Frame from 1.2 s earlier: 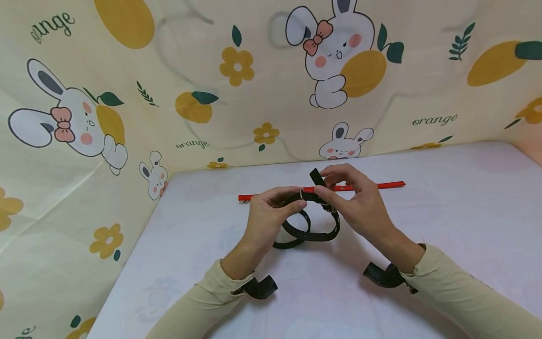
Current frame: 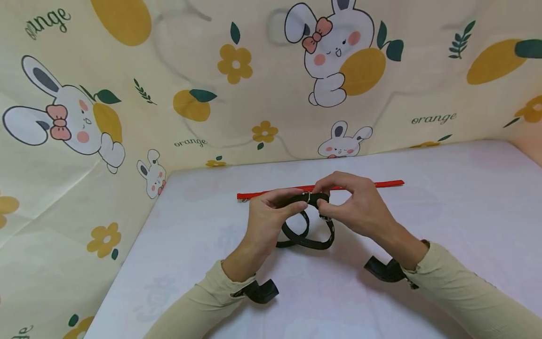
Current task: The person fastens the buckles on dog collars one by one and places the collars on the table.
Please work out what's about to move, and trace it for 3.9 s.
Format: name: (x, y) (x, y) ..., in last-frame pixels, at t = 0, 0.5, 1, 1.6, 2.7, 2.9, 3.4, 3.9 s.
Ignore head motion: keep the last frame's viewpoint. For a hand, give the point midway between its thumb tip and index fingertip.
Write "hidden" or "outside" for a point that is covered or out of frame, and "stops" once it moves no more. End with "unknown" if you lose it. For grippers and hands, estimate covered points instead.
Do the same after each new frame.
black dog collar: (307, 220) (308, 216) (308, 208) (310, 205) (299, 190) (296, 186) (306, 181) (310, 180)
left hand: (310, 196) (307, 194) (301, 188) (291, 186) (270, 169) (268, 168) (283, 169) (287, 175)
right hand: (323, 197) (315, 194) (314, 194) (316, 190) (330, 178) (328, 186) (336, 173) (338, 175)

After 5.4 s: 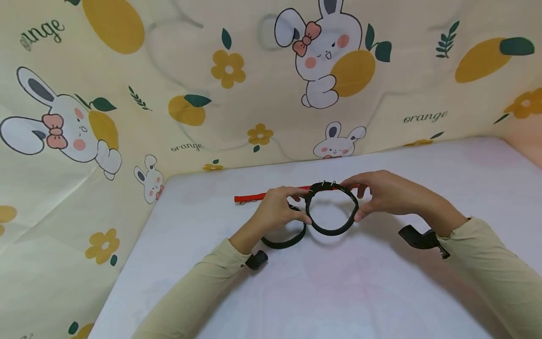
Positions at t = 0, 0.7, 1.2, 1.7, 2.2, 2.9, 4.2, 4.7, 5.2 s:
black dog collar: (332, 208) (335, 220) stops
left hand: (315, 207) (323, 217) (320, 218) (261, 192) (248, 201) (248, 201) (239, 165) (235, 158) (242, 159)
right hand: (350, 204) (354, 217) (355, 217) (372, 188) (385, 190) (390, 184) (389, 140) (386, 134) (378, 140)

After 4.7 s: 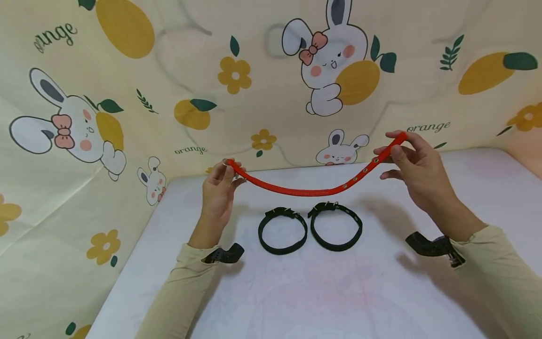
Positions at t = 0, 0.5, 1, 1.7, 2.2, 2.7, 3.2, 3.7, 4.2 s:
red dog collar: (318, 193) (318, 201) (321, 206) (323, 212) (323, 215) (322, 212) stops
left hand: (239, 162) (247, 163) (254, 164) (265, 170) (282, 175) (292, 184) (293, 185) (299, 189) (303, 194)
right hand: (390, 142) (381, 148) (378, 148) (365, 159) (350, 169) (335, 178) (328, 187) (324, 194) (321, 198)

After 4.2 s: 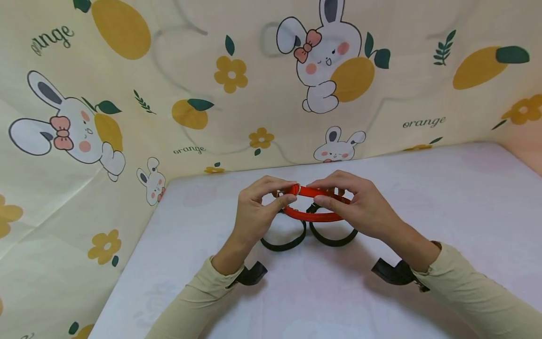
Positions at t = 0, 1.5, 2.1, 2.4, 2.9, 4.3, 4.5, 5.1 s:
left hand: (300, 191) (304, 195) (305, 197) (304, 197) (287, 182) (300, 195) (301, 195) (293, 187)

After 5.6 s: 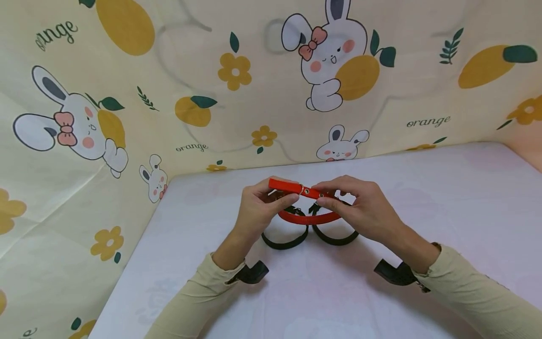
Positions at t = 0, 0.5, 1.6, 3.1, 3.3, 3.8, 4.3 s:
red dog collar: (311, 205) (312, 208) (310, 206) (316, 211) (313, 215) (316, 216) (318, 220)
left hand: (300, 190) (305, 194) (295, 186) (313, 199) stops
right hand: (321, 197) (322, 198) (320, 197) (326, 186) (325, 188) (323, 191) (327, 187)

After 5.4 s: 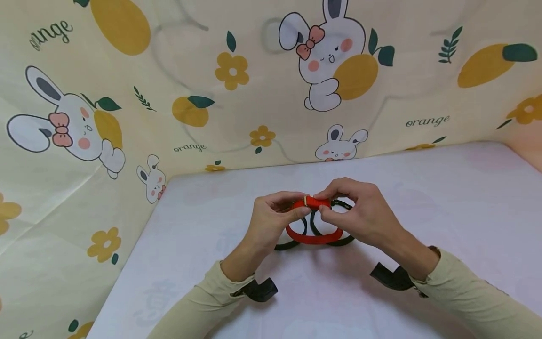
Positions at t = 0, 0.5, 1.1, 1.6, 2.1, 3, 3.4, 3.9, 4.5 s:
red dog collar: (314, 220) (314, 218) (315, 217) (314, 217) (316, 210) (318, 207) (318, 208) (321, 210) (320, 215)
left hand: (313, 202) (314, 202) (312, 198) (304, 191) (300, 189) (295, 186) (304, 190) (299, 188) (306, 193)

